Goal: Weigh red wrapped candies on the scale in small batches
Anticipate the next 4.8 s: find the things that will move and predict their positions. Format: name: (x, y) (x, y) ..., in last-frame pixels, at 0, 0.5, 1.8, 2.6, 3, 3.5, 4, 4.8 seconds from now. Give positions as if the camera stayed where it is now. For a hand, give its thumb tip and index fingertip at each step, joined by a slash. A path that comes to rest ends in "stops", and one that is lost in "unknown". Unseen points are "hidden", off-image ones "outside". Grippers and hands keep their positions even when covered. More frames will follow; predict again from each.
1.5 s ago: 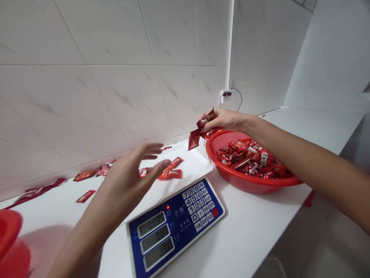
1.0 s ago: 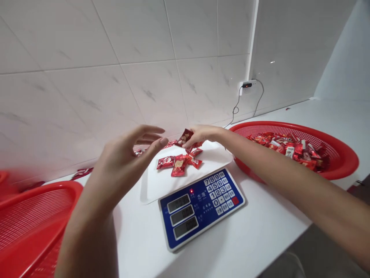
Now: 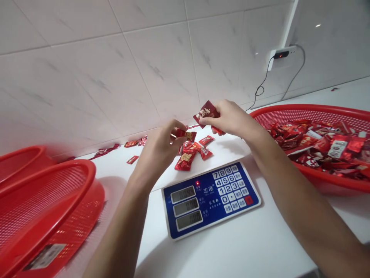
handful of red wrapped candies: (209, 117) (202, 118) (199, 131) (200, 130) (198, 132) (209, 114) (208, 111) (247, 93)
dark red wrapped candy: (207, 113) (190, 112) (175, 160) stops
left hand: (182, 137)/(186, 133) (186, 121)/(182, 117) (195, 136)/(188, 130) (193, 137)/(187, 125) (192, 139)/(199, 135) (187, 138)/(190, 135) (182, 124)/(185, 118) (176, 121)/(177, 116)
right hand: (199, 122)/(206, 124) (175, 118)/(186, 127) (171, 99)/(176, 119) (180, 87)/(174, 113) (188, 91)/(177, 109) (208, 82)/(203, 92) (204, 78)/(199, 93) (241, 81)/(230, 55)

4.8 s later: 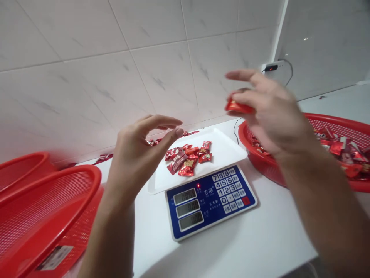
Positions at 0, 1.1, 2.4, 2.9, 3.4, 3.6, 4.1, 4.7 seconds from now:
batch of red wrapped candies: (188, 158) (196, 154) (28, 216) (39, 234) stops
handful of red wrapped candies: hidden hidden hidden hidden (266, 119) (271, 112) (272, 108) (191, 131)
left hand: (181, 131)/(181, 126) (206, 162)/(201, 143) (41, 211)/(34, 221) unknown
right hand: (234, 99)/(224, 78) (203, 155)/(194, 145) unknown

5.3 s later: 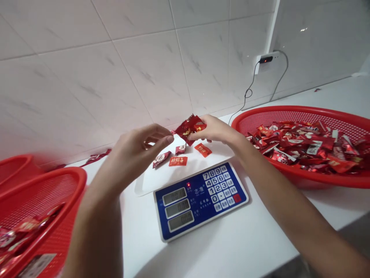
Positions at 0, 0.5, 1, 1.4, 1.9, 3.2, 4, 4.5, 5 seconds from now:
handful of red wrapped candies: (191, 128) (186, 122) (195, 114) (191, 120) (188, 118) (184, 152) stops
dark red and gold wrapped candy: hidden (171, 122) (185, 142) (189, 153) stops
dark red wrapped candy: hidden hidden (185, 117) (179, 125) (169, 126) (166, 131) (167, 131) (170, 136) (177, 154)
left hand: (175, 137)/(172, 139) (178, 127)/(174, 130) (187, 139)/(181, 147) (176, 126)/(171, 121) (165, 126)/(167, 128) (164, 133)/(164, 132) (166, 133)/(164, 132) (170, 138)/(168, 139) (169, 145)/(167, 140)
right hand: (190, 140)/(187, 134) (177, 136)/(179, 132) (182, 117)/(189, 122) (176, 129)/(181, 130) (177, 130)/(180, 128) (184, 118)/(181, 119) (179, 131)/(179, 131) (178, 134)/(179, 130) (179, 134)/(181, 126)

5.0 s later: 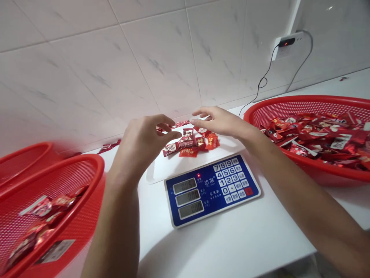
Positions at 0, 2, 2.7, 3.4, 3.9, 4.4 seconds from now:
handful of red wrapped candies: (192, 143) (192, 143) (192, 143) (192, 143) (193, 140) (200, 137)
left hand: (179, 134)/(176, 129) (153, 118)/(152, 123) (156, 122)/(158, 125) (158, 121)/(157, 125) (193, 154)/(183, 123) (210, 158)/(201, 121)
right hand: (189, 123)/(190, 115) (274, 129)/(274, 129) (218, 104)/(213, 92) (264, 21)/outside (207, 153)/(202, 133) (204, 147)/(199, 140)

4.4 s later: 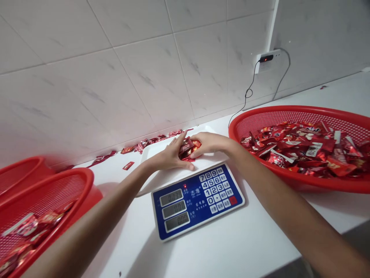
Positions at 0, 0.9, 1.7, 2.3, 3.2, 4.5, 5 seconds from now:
handful of red wrapped candies: (188, 148) (188, 150) (163, 141) (167, 159) (180, 143) hidden hidden
left hand: (195, 169)/(189, 133) (188, 155)/(187, 148) (174, 142)/(172, 147) (174, 161)/(172, 156) (192, 148)/(186, 131) unknown
right hand: (190, 159)/(186, 151) (198, 147)/(192, 141) (193, 146)/(187, 144) (186, 149)/(186, 151) (180, 138)/(180, 134) (289, 168)/(256, 136) (271, 130)/(269, 125)

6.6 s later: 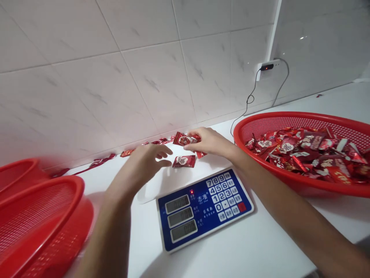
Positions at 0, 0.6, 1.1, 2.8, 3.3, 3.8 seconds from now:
handful of red wrapped candies: (190, 141) (198, 132) (199, 129) (180, 156) stops
red wrapped candy: hidden hidden (166, 140) (169, 155) (169, 155) hidden
handful of red wrapped candies: hidden hidden hidden (292, 142) (283, 119) (276, 99)
left hand: (171, 162)/(174, 157) (179, 144)/(177, 148) (160, 145)/(162, 146) unknown
right hand: (185, 149)/(189, 147) (185, 117)/(182, 122) (192, 127)/(188, 122) (300, 152)/(287, 131) unknown

